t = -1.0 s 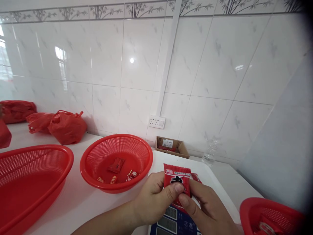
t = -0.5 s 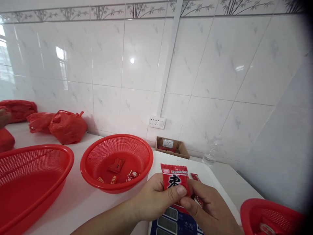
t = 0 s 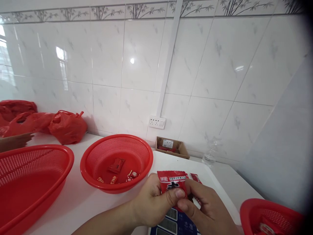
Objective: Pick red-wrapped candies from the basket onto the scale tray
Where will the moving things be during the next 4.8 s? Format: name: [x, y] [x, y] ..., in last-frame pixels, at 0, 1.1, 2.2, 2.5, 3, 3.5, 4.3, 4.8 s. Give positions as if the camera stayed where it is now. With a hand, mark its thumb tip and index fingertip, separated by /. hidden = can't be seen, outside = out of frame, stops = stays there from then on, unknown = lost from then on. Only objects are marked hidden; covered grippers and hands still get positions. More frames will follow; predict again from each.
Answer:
red candy packet with black character: [173, 187] [167, 180] [169, 183] [169, 181] [175, 184] [175, 181] [182, 187] [183, 190]
left hand: [186, 188]/[181, 200] [184, 186]/[189, 192] [182, 179]/[184, 188] [183, 179]/[186, 185] [180, 174]/[189, 177] [175, 171]/[184, 173] [180, 178]/[191, 179] [181, 186]/[193, 186]
right hand: [178, 196]/[184, 207] [171, 192]/[174, 202] [170, 189]/[177, 201] [172, 188]/[180, 204] [176, 183]/[179, 199] [172, 182]/[173, 194] [180, 180]/[176, 192] [182, 186]/[176, 194]

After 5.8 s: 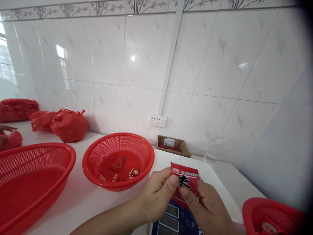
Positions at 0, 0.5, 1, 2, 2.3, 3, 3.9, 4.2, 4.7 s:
left hand: [179, 174]/[195, 175] [183, 180]/[195, 180] [187, 183]/[196, 189] [185, 180]/[188, 190] [186, 180]/[187, 191] [185, 179]/[188, 190] [187, 182]/[195, 188] [189, 182]/[198, 190] [190, 185]/[197, 191]
right hand: [177, 183]/[173, 193] [180, 184]/[172, 188] [183, 186]/[175, 191] [180, 183]/[176, 194] [180, 184]/[179, 196] [182, 183]/[179, 196] [186, 178]/[183, 194] [185, 179]/[187, 195] [186, 178]/[189, 200]

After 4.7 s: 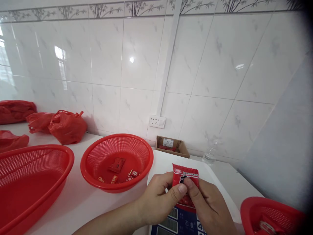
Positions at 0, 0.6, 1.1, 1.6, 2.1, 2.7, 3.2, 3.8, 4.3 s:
red candy packet with black character: [185, 184] [185, 185] [181, 186] [183, 185] [180, 186] [186, 181] [189, 182] [192, 189] [187, 184]
left hand: [187, 185]/[195, 191] [188, 183]/[198, 185] [182, 175]/[194, 174] [178, 173]/[193, 176] [180, 171]/[192, 175] [182, 175]/[188, 187] [187, 181]/[188, 192] [192, 189]/[183, 203] [190, 184]/[186, 199]
right hand: [184, 179]/[187, 201] [186, 176]/[184, 196] [182, 176]/[182, 196] [181, 174]/[184, 194] [178, 174]/[178, 192] [183, 171]/[186, 190] [184, 171]/[182, 191] [184, 174]/[184, 193] [186, 169]/[182, 189]

